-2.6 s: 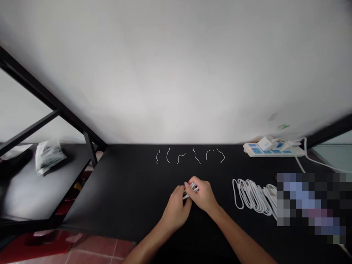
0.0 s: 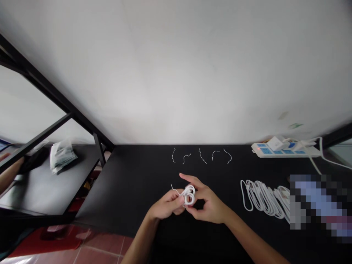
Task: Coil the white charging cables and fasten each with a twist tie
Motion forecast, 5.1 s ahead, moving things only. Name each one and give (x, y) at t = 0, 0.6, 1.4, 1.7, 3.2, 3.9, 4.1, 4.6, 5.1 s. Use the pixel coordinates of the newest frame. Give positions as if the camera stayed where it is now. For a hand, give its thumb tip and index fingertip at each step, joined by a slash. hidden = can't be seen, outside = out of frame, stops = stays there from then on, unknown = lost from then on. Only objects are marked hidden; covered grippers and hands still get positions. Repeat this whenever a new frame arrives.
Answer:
white charging cable: (189, 196) (197, 194) (189, 196) (190, 193) (188, 191) (190, 200) (189, 200) (188, 194) (190, 194)
white twist tie: (175, 190) (188, 193) (194, 202) (194, 201) (192, 196) (193, 200) (194, 200) (194, 195) (196, 194)
left hand: (184, 196)/(186, 205) (193, 195)/(192, 197) (194, 203)/(191, 199) (192, 199)/(194, 200) (192, 198)/(193, 195) (195, 205)/(195, 200) (194, 204)/(195, 199) (192, 194)/(190, 190) (191, 191)/(187, 182)
right hand: (189, 206)/(188, 208) (200, 203)/(196, 206) (198, 202)/(199, 211) (198, 200)/(198, 207) (197, 199)/(192, 202) (202, 205)/(193, 202) (198, 201)/(195, 204) (197, 197)/(195, 194) (203, 196)/(198, 193)

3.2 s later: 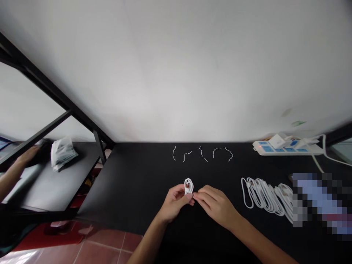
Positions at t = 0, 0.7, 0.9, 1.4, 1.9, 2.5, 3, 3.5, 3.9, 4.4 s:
white charging cable: (189, 188) (190, 197) (189, 196) (188, 191) stops
left hand: (193, 195)/(194, 193) (195, 202)/(196, 197) (195, 201)/(196, 196) (192, 192)/(190, 187) (192, 188)/(187, 179) (174, 186)/(174, 174) stops
right hand: (197, 196)/(193, 199) (202, 202)/(193, 199) (198, 198)/(195, 201) (198, 194)/(195, 191) (203, 193)/(198, 190) (209, 190)/(208, 178) (206, 193)/(208, 178) stops

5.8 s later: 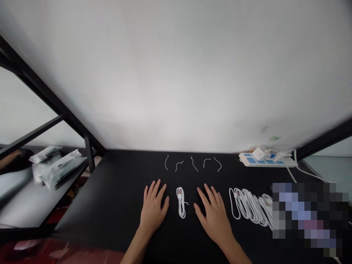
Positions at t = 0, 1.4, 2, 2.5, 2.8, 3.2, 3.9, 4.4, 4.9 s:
white charging cable: (181, 202) (181, 202) (181, 202) (181, 202) (180, 199) (181, 199) (189, 198) (144, 175) (142, 174)
white twist tie: (186, 203) (186, 203) (186, 203) (186, 203) (187, 202) (189, 201) (192, 198) hidden hidden
white charging cable: (239, 203) (239, 203) (239, 203) (239, 203) (239, 203) (239, 203) (239, 203) (241, 204) (217, 202)
left hand: (165, 197)/(166, 185) (165, 197)/(167, 185) (165, 198)/(166, 186) (165, 197)/(166, 185) (182, 199)/(176, 186) (182, 200)/(182, 186) (192, 200)/(192, 188) (146, 176)/(145, 173) (209, 206)/(211, 201)
right hand: (196, 204)/(198, 189) (196, 204)/(198, 189) (196, 204)/(198, 189) (196, 204)/(198, 189) (196, 204)/(198, 189) (197, 204)/(198, 189) (200, 203)/(192, 195) (245, 209)/(247, 206) (223, 216)/(220, 209)

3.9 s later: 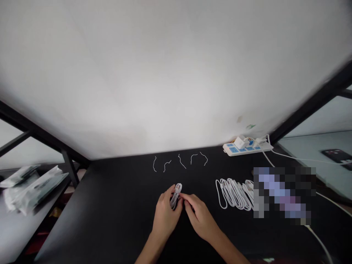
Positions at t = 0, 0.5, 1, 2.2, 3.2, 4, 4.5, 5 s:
white charging cable: (176, 197) (131, 181) stops
white charging cable: (224, 193) (226, 193) (205, 196) (184, 195) (179, 200) (179, 199) (178, 197) (179, 195)
left hand: (179, 199)/(178, 186) (133, 182)/(132, 178) (195, 201)/(197, 196) (174, 204)/(176, 194) (177, 195)/(180, 192) (178, 201)/(179, 199) (177, 200)/(180, 197) (174, 196)/(176, 190)
right hand: (186, 200)/(178, 194) (228, 198)/(230, 194) (210, 208)/(207, 202) (185, 193)/(187, 188) (178, 196)/(178, 205) (180, 199)/(175, 199) (180, 197)/(173, 196) (181, 195)/(176, 191)

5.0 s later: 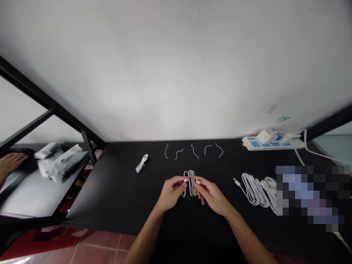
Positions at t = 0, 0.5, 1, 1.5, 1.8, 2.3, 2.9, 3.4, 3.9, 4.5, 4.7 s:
white charging cable: (191, 183) (183, 181) (183, 183) (182, 183) (182, 182) (183, 183) (183, 182) (184, 182) (192, 185) (193, 181) (192, 181)
left hand: (188, 184)/(190, 178) (144, 177)/(141, 171) (139, 177)/(136, 173) (139, 177)/(137, 173) (139, 177)/(137, 173) (140, 177)/(137, 173) (140, 177)/(138, 173) (146, 179)/(144, 175) (186, 185)/(183, 178) (191, 188)/(196, 179) (187, 189)/(192, 178)
right hand: (195, 184)/(189, 179) (227, 179)/(223, 179) (228, 180)/(223, 182) (226, 181)/(222, 180) (226, 182)/(221, 181) (226, 182)/(221, 180) (225, 182)/(221, 180) (221, 184)/(219, 180) (199, 186)/(200, 177) (194, 189)/(187, 188) (195, 186)/(195, 188)

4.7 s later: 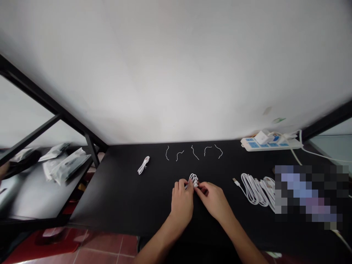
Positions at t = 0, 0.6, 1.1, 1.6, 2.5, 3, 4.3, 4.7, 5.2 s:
white charging cable: (193, 181) (186, 184) (190, 186) (190, 189) (167, 174) hidden (176, 181) (179, 183) (175, 181)
white twist tie: (167, 153) (167, 153) (167, 153) (167, 153) (167, 153) (165, 157) (176, 191) (179, 190) (180, 188)
left hand: (188, 189)/(192, 179) (182, 185)/(189, 185) (188, 189)/(190, 185) (190, 191)/(194, 193) (166, 178)/(169, 187) unknown
right hand: (196, 186)/(195, 189) (188, 178)/(190, 182) (190, 176)/(190, 184) (193, 182)/(194, 189) (175, 160)/(176, 160) (169, 163)/(169, 166) (179, 191)/(181, 195) (180, 189)/(179, 192) (184, 189)/(179, 184)

